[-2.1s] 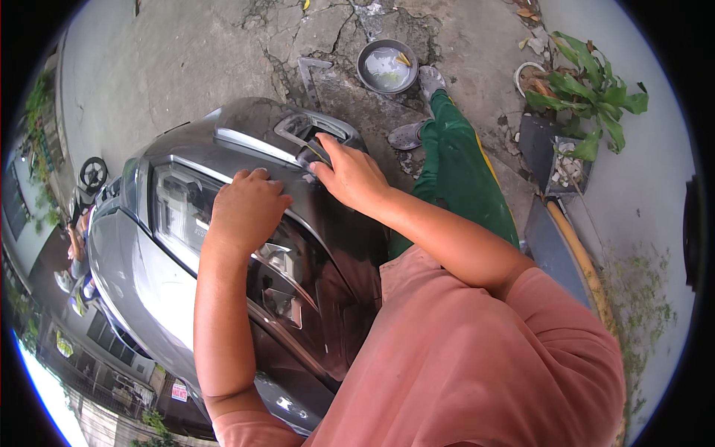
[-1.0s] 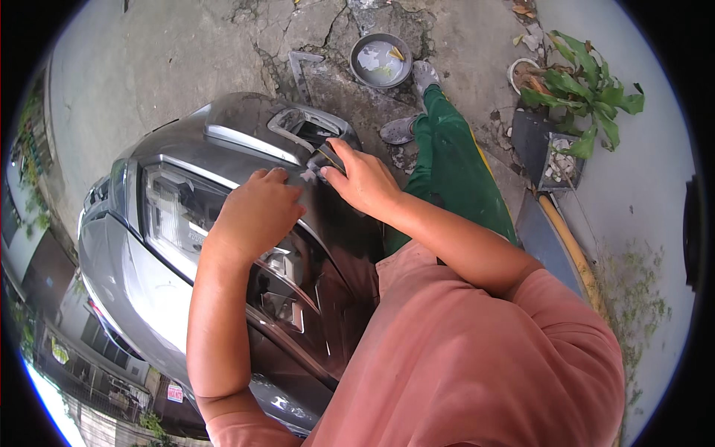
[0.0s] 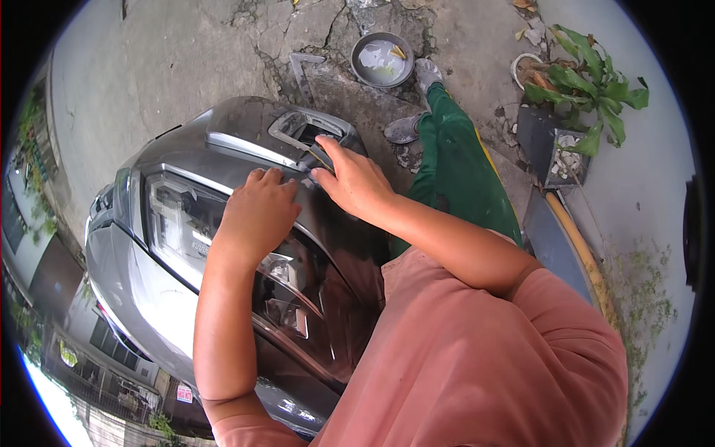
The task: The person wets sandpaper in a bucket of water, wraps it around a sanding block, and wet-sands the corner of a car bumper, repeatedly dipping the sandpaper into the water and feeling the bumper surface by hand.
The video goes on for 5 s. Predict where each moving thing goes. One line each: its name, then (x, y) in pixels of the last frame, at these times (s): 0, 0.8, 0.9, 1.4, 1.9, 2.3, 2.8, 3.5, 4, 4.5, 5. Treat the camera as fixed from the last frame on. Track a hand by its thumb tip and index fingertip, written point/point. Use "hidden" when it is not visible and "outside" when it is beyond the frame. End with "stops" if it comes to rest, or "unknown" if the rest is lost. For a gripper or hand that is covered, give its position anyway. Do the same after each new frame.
sanding block wrapped in black sandpaper: (316, 160) (305, 175) (294, 155) (286, 153) (300, 165) (302, 178) (333, 142) (484, 114) (558, 107) (635, 93) (667, 165)
left hand: (291, 210)/(290, 186) (283, 204)/(282, 199) (283, 205)/(283, 202) (284, 205)/(282, 206) (287, 202)/(286, 202) (288, 205)/(287, 202) (318, 228)/(293, 185) (438, 121)/(428, 114) (547, 133)/(529, 109) (626, 129)/(611, 112) unknown
right hand: (319, 175)/(325, 140) (311, 183)/(308, 144) (305, 174)/(302, 136) (297, 169)/(290, 132) (314, 180)/(306, 146) (313, 182)/(308, 146) (341, 148)/(346, 115) (478, 106)/(473, 91) (567, 124)/(541, 62) unknown

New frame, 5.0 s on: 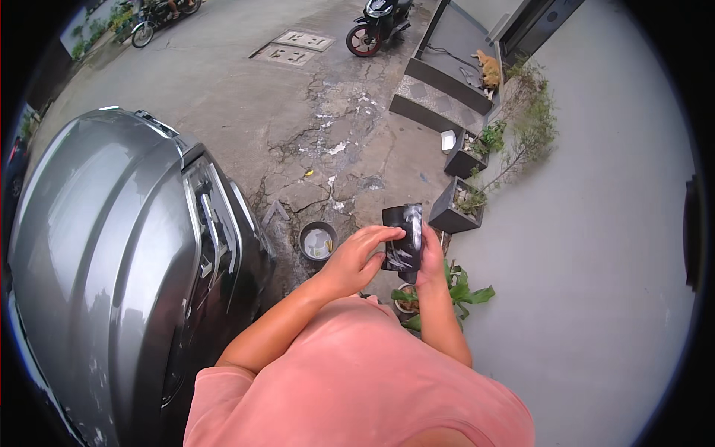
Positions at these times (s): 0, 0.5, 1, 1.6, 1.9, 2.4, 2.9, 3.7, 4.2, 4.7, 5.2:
sanding block wrapped in black sandpaper: (403, 236) (391, 251) (383, 236) (382, 245) (370, 245) (346, 236) (340, 244) (331, 236) (273, 254) (265, 252) (264, 254)
left hand: (380, 257)/(399, 229) (361, 227)/(368, 209) (359, 223)/(371, 216) (367, 234)/(376, 216) (356, 231)/(359, 221) (334, 231)/(334, 228) (327, 238)/(327, 241) (326, 241)/(327, 241) (243, 254)/(247, 243) (244, 265)/(248, 251) unknown
right hand: (421, 223)/(404, 215) (408, 244)/(398, 243) (383, 241)/(398, 228) (379, 243)/(406, 212) (373, 237)/(385, 205) (341, 236)/(348, 225) (335, 241)/(336, 244) (329, 240)/(332, 242) (272, 250)/(275, 253) (264, 247)/(271, 250) (263, 246)/(270, 253)

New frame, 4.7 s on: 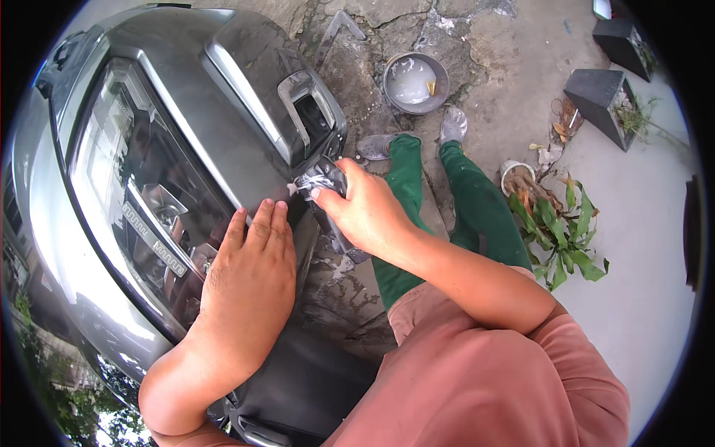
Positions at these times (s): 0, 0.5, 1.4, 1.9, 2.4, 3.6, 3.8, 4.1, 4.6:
sanding block wrapped in black sandpaper: (323, 188) (322, 189) (315, 172) (312, 165) (313, 165) (330, 181) (326, 177) (332, 187) (330, 184)

